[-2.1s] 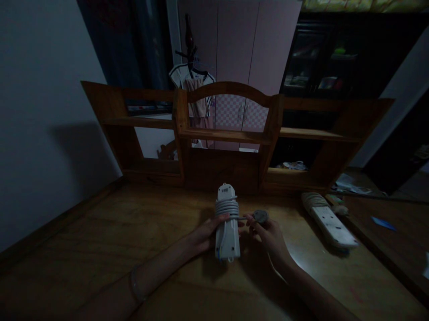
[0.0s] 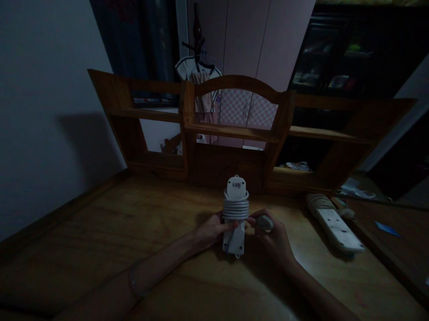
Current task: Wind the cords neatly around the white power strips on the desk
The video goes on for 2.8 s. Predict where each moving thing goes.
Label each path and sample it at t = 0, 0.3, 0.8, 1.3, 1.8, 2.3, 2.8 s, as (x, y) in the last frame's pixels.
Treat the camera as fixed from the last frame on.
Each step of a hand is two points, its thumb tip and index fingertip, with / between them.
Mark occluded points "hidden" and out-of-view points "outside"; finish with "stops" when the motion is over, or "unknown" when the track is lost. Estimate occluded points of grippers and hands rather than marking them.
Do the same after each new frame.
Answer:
left hand: (239, 224)/(242, 216) (239, 224)/(234, 197) (240, 228)/(230, 196) (240, 223)/(222, 193) (244, 223)/(234, 203) (248, 235)/(232, 202) (245, 229)/(232, 201)
right hand: (252, 221)/(254, 222) (250, 224)/(251, 225) (250, 222)/(251, 224) (250, 222)/(249, 221) (249, 227)/(251, 225) (253, 228)/(252, 229) (248, 234)/(242, 232)

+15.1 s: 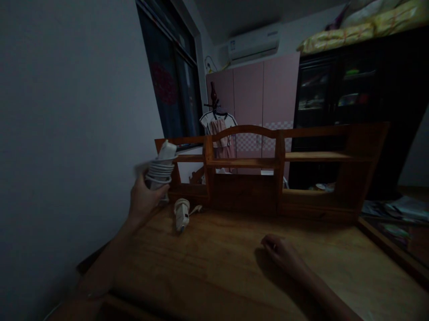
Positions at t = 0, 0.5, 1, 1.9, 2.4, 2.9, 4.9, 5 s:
white power strip with blue sockets and grey cord: (161, 169) (257, 202) (287, 259) (226, 203) (231, 210) (262, 278) (245, 272) (247, 272)
left hand: (169, 185)/(154, 171) (257, 227)/(249, 194) (261, 250)/(272, 228) (228, 209)/(234, 211) (227, 213)/(242, 209) (236, 280)/(255, 238) unknown
right hand: (266, 243)/(263, 247) (283, 221)/(266, 225) unknown

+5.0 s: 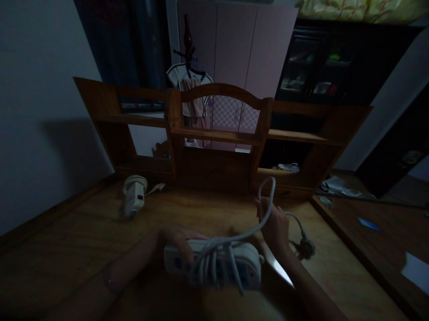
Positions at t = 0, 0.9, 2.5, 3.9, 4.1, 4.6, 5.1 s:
white power strip with blue sockets and grey cord: (213, 263) (188, 188) (210, 269) (212, 268) (211, 260) (210, 217) (204, 199)
left hand: (196, 236)/(212, 216) (185, 186)/(193, 186) unknown
right hand: (259, 205)/(258, 206) (252, 214)/(247, 211) (266, 212)/(258, 200) (225, 237)/(217, 235) (234, 225)/(228, 225) (256, 210)/(245, 205) (241, 233)/(235, 227)

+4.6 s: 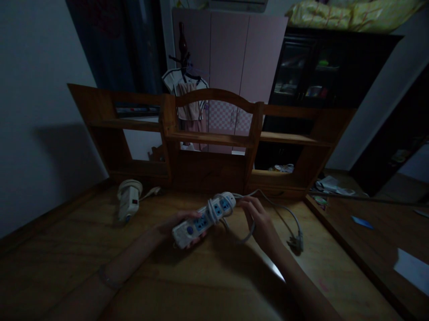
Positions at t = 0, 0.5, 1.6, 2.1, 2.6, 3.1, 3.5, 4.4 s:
white power strip with blue sockets and grey cord: (204, 219) (198, 201) (210, 222) (200, 205) (199, 205) (199, 203) (207, 221) (219, 253)
left hand: (201, 214)/(211, 224) (193, 198)/(204, 207) (206, 216)/(217, 228) (191, 200)/(208, 211) (189, 200)/(208, 209) (192, 199)/(209, 205) (200, 214)/(218, 230) (213, 242)/(232, 244)
right hand: (250, 211)/(239, 206) (235, 234)/(230, 229) (262, 202)/(260, 202) (255, 209)/(253, 203) (253, 212)/(254, 213) (249, 211)/(249, 215) (240, 216)/(235, 207) (251, 212)/(245, 202)

